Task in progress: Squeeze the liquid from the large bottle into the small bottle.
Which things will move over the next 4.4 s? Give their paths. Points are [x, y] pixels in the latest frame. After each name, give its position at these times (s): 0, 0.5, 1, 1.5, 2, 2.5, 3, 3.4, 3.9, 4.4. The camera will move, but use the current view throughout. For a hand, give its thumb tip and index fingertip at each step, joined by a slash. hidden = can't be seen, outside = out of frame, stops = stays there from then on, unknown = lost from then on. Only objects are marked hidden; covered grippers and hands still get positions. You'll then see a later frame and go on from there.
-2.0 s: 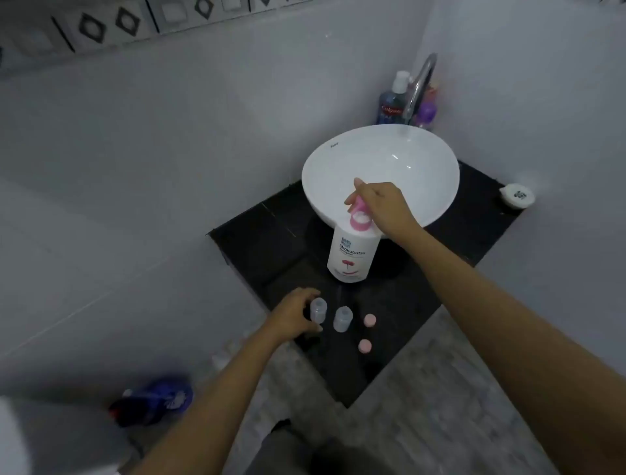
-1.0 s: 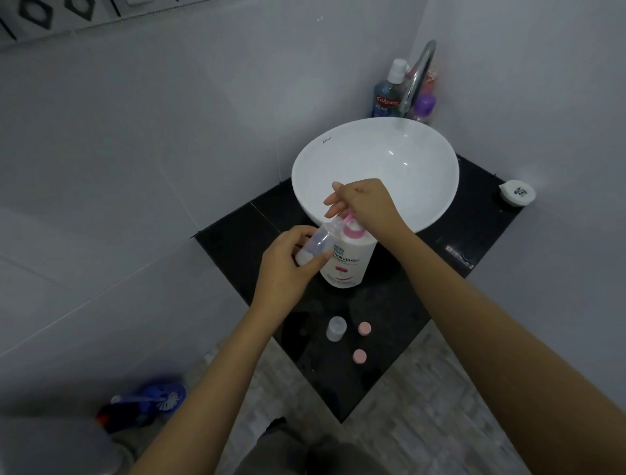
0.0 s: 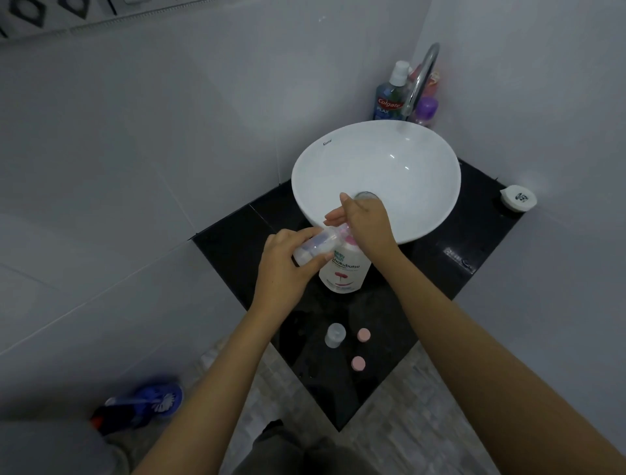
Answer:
right hand: [342, 194]/[326, 219] [345, 196]/[326, 214] [346, 196]/[328, 214] [346, 196]/[330, 211] [347, 194]/[331, 209] [347, 189]/[333, 202] [348, 187]/[334, 200] [344, 190]/[332, 203] stops

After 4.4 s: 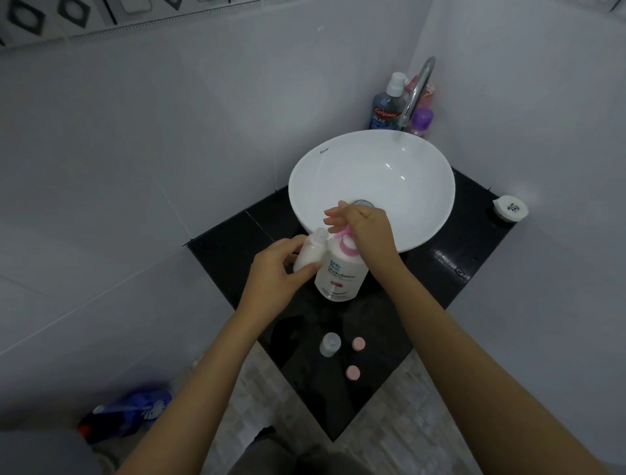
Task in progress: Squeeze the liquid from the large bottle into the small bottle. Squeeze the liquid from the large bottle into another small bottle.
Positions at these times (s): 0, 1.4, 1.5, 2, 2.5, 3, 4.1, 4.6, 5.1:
small clear plastic bottle: [311, 251] hidden hidden [301, 332] stops
small clear plastic bottle: [330, 344] [330, 345] [331, 344] [309, 261] [315, 251] [314, 245] stops
left hand: [320, 262]/[317, 230] [336, 351]/[334, 327] [336, 350]/[334, 328] [322, 265]/[319, 241] [331, 253]/[323, 224] [329, 248]/[323, 226] stops

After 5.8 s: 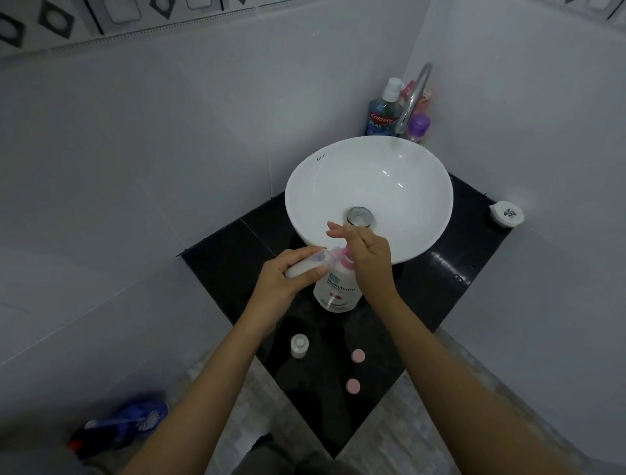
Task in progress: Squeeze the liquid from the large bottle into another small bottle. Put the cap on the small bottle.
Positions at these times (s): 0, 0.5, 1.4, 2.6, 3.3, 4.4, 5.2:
small clear plastic bottle: [309, 263] [307, 263] [312, 260] [308, 322] [308, 360] [332, 374] [334, 378]
small pink cap: [358, 356] [358, 356] [358, 356] [358, 356] [359, 342] [367, 358] [372, 363]
left hand: [324, 267]/[325, 247] [323, 267]/[324, 246] [320, 261]/[325, 241] [311, 319]/[315, 299] [312, 352]/[316, 329] [341, 362]/[349, 342] [343, 363]/[350, 343]
right hand: [346, 230]/[327, 233] [347, 230]/[329, 233] [350, 216]/[331, 222] [370, 325]/[370, 330] [357, 339]/[360, 334] [371, 348]/[371, 326] [368, 359]/[368, 342]

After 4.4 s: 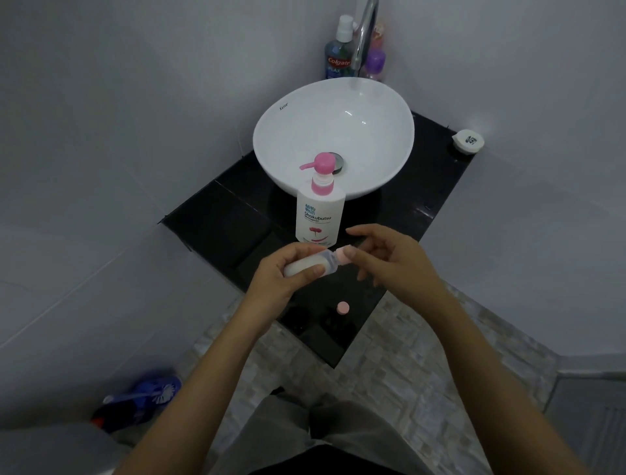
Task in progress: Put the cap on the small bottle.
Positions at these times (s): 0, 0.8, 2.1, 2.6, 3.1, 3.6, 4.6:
small clear plastic bottle: [288, 279] [288, 279] [288, 279] [288, 279] [288, 279] [288, 279] [288, 263]
small clear plastic bottle: [311, 264] [313, 265] [314, 266] [306, 266] [316, 281] stops
small pink cap: [343, 256] [347, 257] [345, 257] [339, 259] [320, 271] stops
small pink cap: [343, 308] [343, 308] [343, 308] [343, 308] [343, 308] [343, 308] [345, 276]
left hand: [322, 266]/[327, 249] [324, 265]/[327, 248] [323, 264]/[328, 251] [323, 269]/[321, 249] [283, 285]/[279, 263] [292, 297]/[287, 269] [291, 264]/[290, 247]
right hand: [345, 247]/[344, 232] [344, 255]/[342, 243] [341, 254]/[341, 255] [340, 256]/[335, 255] [326, 282]/[318, 261] [324, 279]/[323, 247] [341, 271]/[343, 263]

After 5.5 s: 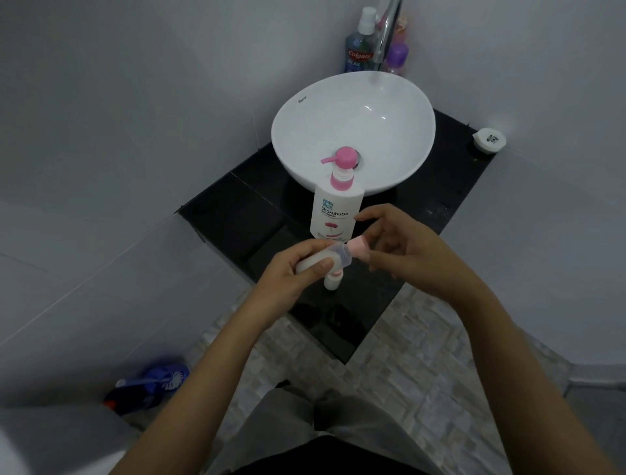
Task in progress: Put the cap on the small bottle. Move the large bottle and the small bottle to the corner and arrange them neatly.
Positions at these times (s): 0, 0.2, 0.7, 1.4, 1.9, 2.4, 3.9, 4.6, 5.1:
small clear plastic bottle: [324, 260] [324, 261] [326, 262] [332, 256] [329, 254] [329, 252] [309, 277] stops
small pink cap: [358, 247] [359, 248] [360, 252] [364, 243] [362, 242] [362, 240] [309, 267] stops
left hand: [328, 260]/[339, 245] [329, 260]/[341, 246] [331, 261]/[343, 246] [336, 255]/[346, 242] [336, 256]/[344, 237] [337, 251]/[347, 234] [307, 286]/[310, 267] [312, 221]/[307, 192] [322, 220]/[325, 193]
right hand: [355, 246]/[354, 228] [358, 232]/[357, 246] [354, 247]/[355, 244] [359, 235]/[362, 244] [361, 243]/[354, 238] [361, 238]/[355, 238] [369, 244]/[369, 246] [355, 230]/[368, 208] [343, 222]/[345, 203]

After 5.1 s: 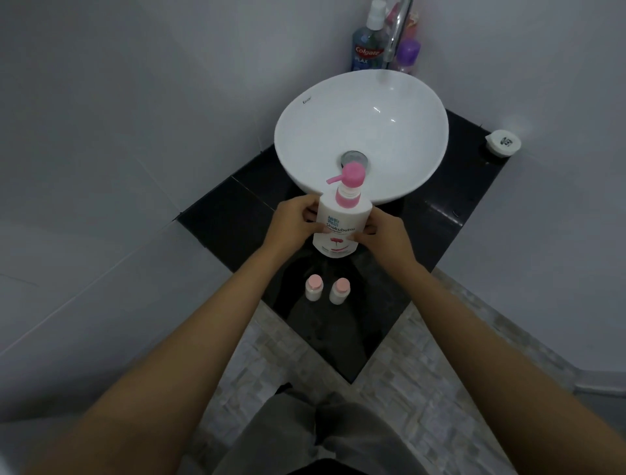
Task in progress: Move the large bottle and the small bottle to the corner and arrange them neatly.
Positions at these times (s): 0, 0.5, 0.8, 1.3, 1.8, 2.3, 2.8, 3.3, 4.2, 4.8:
large white bottle with pink pump: [341, 218] [239, 190] [183, 179] [183, 174] stops
small clear plastic bottle: [313, 290] [313, 290] [313, 290] [313, 290] [313, 290] [313, 290] [313, 290] [298, 273] [204, 216] [206, 216]
small clear plastic bottle: [338, 293] [338, 293] [338, 293] [338, 293] [338, 293] [338, 293] [338, 293] [325, 282] [221, 205] [219, 206]
small pink cap: [342, 285] [342, 285] [342, 285] [342, 285] [342, 285] [342, 285] [342, 285] [324, 270] [214, 192] [212, 192]
small pink cap: [315, 281] [315, 281] [315, 281] [315, 281] [315, 281] [315, 281] [315, 281] [293, 262] [196, 203] [197, 203]
left hand: [327, 233]/[331, 204] [237, 210]/[224, 191] [186, 198]/[169, 189] [182, 189]/[167, 182] [176, 184]/[158, 174] [227, 228]/[220, 212] [323, 308]/[329, 271] [299, 280]/[299, 261] [217, 220]/[197, 215] [210, 221]/[201, 218]
right hand: [349, 235]/[352, 214] [266, 202]/[256, 184] [207, 185]/[193, 165] [202, 177]/[191, 157] [196, 174]/[189, 156] [244, 180]/[244, 172] [353, 302]/[343, 268] [325, 288]/[325, 273] [223, 209]/[223, 201] [222, 213]/[222, 201]

